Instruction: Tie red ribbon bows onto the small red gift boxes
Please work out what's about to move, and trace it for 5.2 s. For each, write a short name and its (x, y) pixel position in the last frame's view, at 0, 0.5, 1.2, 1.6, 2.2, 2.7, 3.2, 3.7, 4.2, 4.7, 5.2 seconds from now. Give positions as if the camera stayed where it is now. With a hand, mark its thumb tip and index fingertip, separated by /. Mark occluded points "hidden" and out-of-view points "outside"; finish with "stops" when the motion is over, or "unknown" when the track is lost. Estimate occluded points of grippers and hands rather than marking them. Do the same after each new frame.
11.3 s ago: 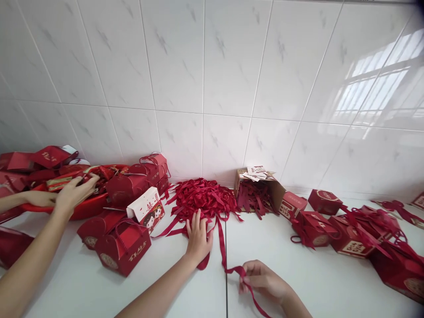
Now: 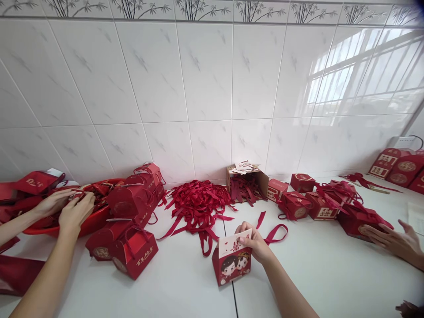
gift box with cartoon wedding couple: (233, 259) (233, 259) (223, 219) (207, 205) (192, 201) (193, 204) (218, 223) (226, 223) (228, 223) (211, 206) (218, 207)
short red strap with gold stud: hidden hidden hidden hidden hidden (227, 193) (232, 213) (236, 213) (232, 210) (234, 201) (228, 200)
right hand: (240, 240)/(245, 236) (240, 240)/(244, 236) (229, 202)/(236, 204) (237, 179)/(230, 183) (230, 179)/(233, 177) (228, 189)/(226, 188) (231, 205)/(232, 201) (232, 204)/(236, 203) (235, 199)/(237, 201) (242, 198)/(245, 196) (224, 204)/(225, 201)

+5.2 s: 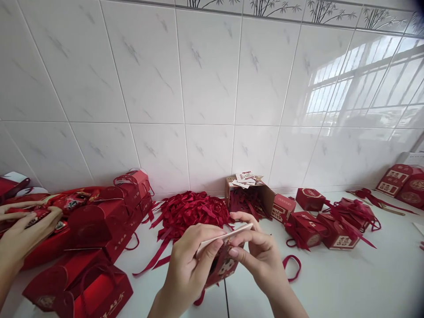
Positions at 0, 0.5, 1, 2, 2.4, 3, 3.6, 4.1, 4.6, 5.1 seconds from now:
gift box with cartoon wedding couple: (221, 258) (230, 262) (235, 251) (238, 265) (240, 267) (246, 260) (236, 263) (238, 260) (236, 278) (225, 279)
short red strap with gold stud: (237, 247) (228, 244) (224, 241) (217, 267) (217, 257) (222, 269) (235, 291) (233, 294) (223, 242) (222, 238)
left hand: (218, 243)/(225, 238) (225, 252)/(234, 247) (216, 240)/(213, 230) (216, 260)/(229, 255) (216, 254)/(226, 247) (218, 263)/(234, 259) (229, 278)/(233, 273) (231, 290)/(200, 249) unknown
right hand: (229, 250)/(230, 247) (237, 247)/(244, 224) (240, 241)/(252, 238) (228, 267)/(238, 258) (233, 264)/(241, 255) (235, 263)/(242, 254) (245, 281)/(254, 266) (251, 293)/(260, 280) (236, 260)/(240, 244) (226, 255)/(223, 243)

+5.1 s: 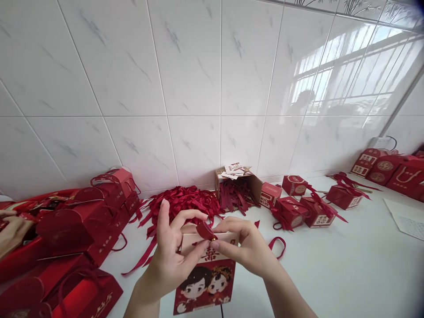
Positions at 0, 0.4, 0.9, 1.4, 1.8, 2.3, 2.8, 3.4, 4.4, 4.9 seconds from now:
red satin ribbon: (278, 246) (278, 246) (278, 246) (278, 246) (278, 246) (278, 246) (278, 246) (278, 246) (261, 254) (257, 256)
gift box with cartoon wedding couple: (206, 272) (210, 261) (205, 276) (294, 189) (295, 194) stops
red gift box with cord handles: (83, 298) (83, 298) (83, 298) (83, 298) (83, 298) hidden hidden (201, 267) (203, 269) (202, 287)
left hand: (201, 242)/(164, 203) (205, 239)/(179, 202) (204, 232)/(173, 190) (153, 217)/(178, 199) (155, 220)/(173, 203) unknown
right hand: (211, 247)/(208, 236) (217, 243)/(216, 239) (216, 245)/(216, 239) (305, 198)/(304, 200) (286, 200)/(288, 198) (288, 194)/(289, 191) (273, 194)/(269, 189) (230, 231)/(226, 229) (247, 221)/(248, 219) (240, 215)/(238, 216)

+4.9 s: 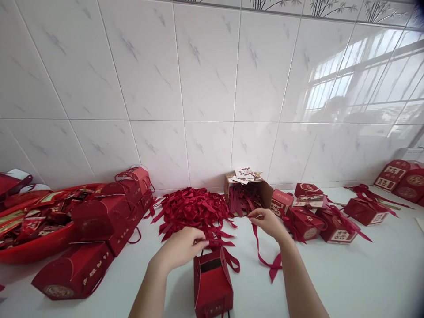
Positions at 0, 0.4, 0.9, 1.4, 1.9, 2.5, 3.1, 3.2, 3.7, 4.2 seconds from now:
red satin ribbon: (268, 261) (277, 260) (289, 256) (277, 256) (256, 257) (253, 255) (253, 255) (252, 255) stops
red gift box with cord handles: (213, 284) (214, 283) (232, 280) (213, 221) (225, 241) (224, 244) stops
left hand: (206, 240)/(204, 248) (210, 290)/(216, 243) outside/(251, 261) (213, 231)/(221, 222) (230, 255)/(234, 248) (226, 237)/(232, 228) (231, 239)/(235, 230) (232, 237)/(236, 230) (233, 233)/(236, 229) (232, 232)/(237, 231)
right hand: (251, 219)/(248, 220) (253, 224)/(249, 226) (259, 230)/(255, 234) (245, 219)/(243, 224) (241, 227)/(238, 224) (245, 227)/(242, 222) (247, 233)/(242, 226) (247, 233)/(241, 226) (246, 233)/(242, 226) (243, 232)/(237, 227)

